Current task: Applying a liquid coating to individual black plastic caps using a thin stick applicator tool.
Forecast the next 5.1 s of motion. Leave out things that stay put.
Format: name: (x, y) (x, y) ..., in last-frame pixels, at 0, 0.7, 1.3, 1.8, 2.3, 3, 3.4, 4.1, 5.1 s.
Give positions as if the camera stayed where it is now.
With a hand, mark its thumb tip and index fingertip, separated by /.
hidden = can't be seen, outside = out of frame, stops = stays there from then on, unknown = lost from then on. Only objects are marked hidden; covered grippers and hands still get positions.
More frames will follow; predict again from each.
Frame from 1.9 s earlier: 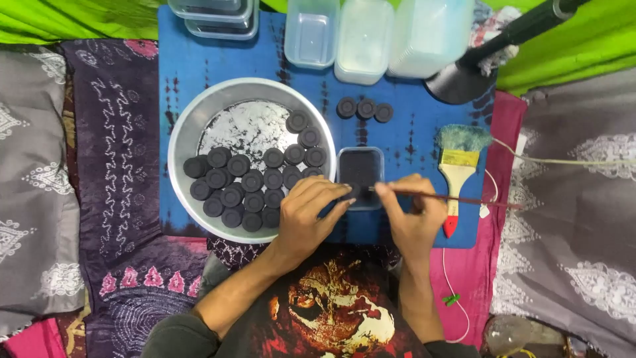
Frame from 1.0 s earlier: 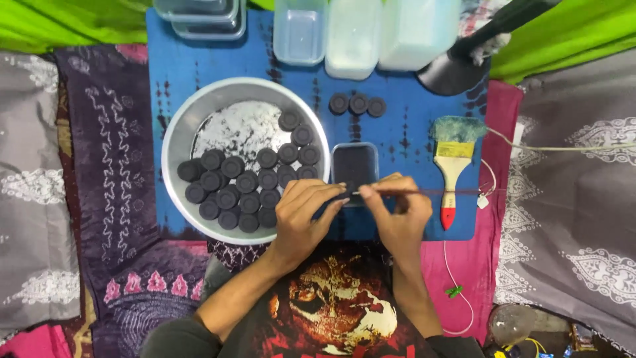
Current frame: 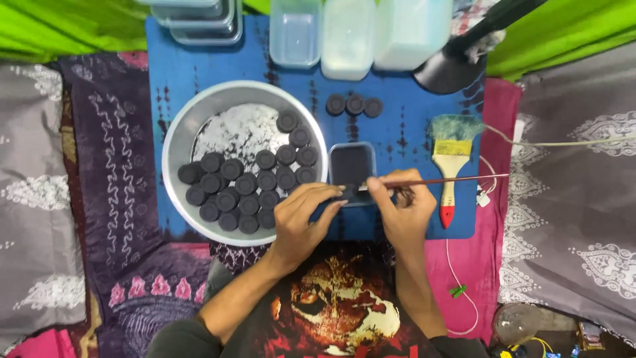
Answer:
right hand: (370, 178)/(381, 183) (362, 179)/(372, 187) (374, 169)/(382, 177) (383, 169)/(392, 174) (382, 171)/(390, 180) (381, 174)/(391, 179) (372, 175)/(382, 179) (373, 174)/(382, 177) (378, 179)/(385, 184)

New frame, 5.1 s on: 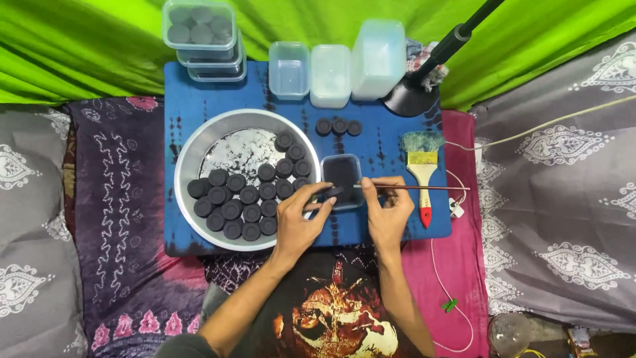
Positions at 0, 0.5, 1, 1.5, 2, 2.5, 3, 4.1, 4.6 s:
thin dark red applicator brush: (410, 187) (403, 184) (397, 181) (399, 182) (404, 179) stops
round black cap: (332, 192) (332, 191) (332, 190) (335, 189) (336, 182) stops
left hand: (333, 198)/(332, 184) (334, 195)/(334, 185) (334, 194)/(333, 185) (334, 193)/(333, 185) (337, 188)/(335, 183) stops
right hand: (365, 178)/(371, 183) (362, 179)/(369, 183) (354, 183)/(362, 185) (355, 187)/(364, 187) (356, 182)/(365, 182) (363, 176)/(371, 179) (363, 172)/(371, 177) (361, 176)/(365, 178) (363, 178)/(371, 180)

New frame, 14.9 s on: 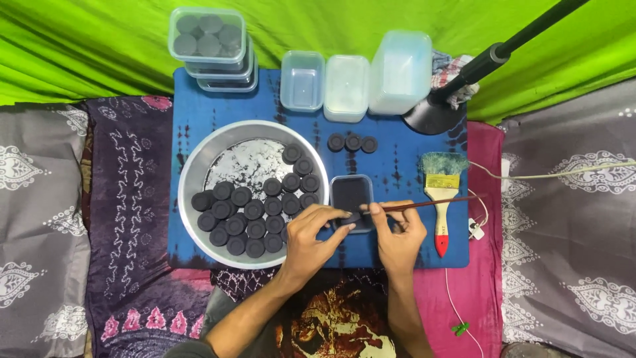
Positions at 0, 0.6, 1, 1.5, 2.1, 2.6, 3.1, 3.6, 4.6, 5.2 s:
thin dark red applicator brush: (422, 204) (422, 207) (425, 201) (424, 209) (427, 209) (425, 212) (422, 213) (424, 208) (423, 212) (421, 218)
right hand: (371, 202)/(378, 206) (370, 206)/(377, 209) (373, 199)/(379, 203) (369, 209)/(376, 211) (374, 209)/(378, 211) (367, 215)/(374, 217) (368, 214)/(374, 217) (370, 206)/(376, 210) (366, 216)/(372, 218) (362, 217)/(368, 222)

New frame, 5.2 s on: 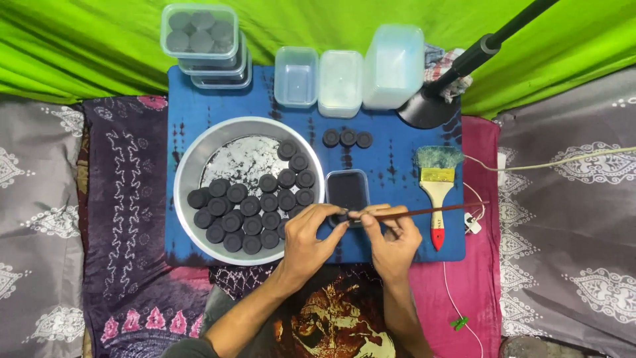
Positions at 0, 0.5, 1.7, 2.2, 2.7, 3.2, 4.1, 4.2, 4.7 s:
thin dark red applicator brush: (417, 212) (417, 210) (421, 198) (423, 215) (422, 201) (415, 208) (422, 203) stops
right hand: (359, 212)/(366, 217) (360, 206)/(366, 209) (371, 201)/(376, 202) (378, 202)/(383, 207) (368, 199)/(379, 202) (359, 208)/(370, 210) (369, 203)/(382, 204) (362, 211)/(375, 212) (369, 205)/(381, 206)

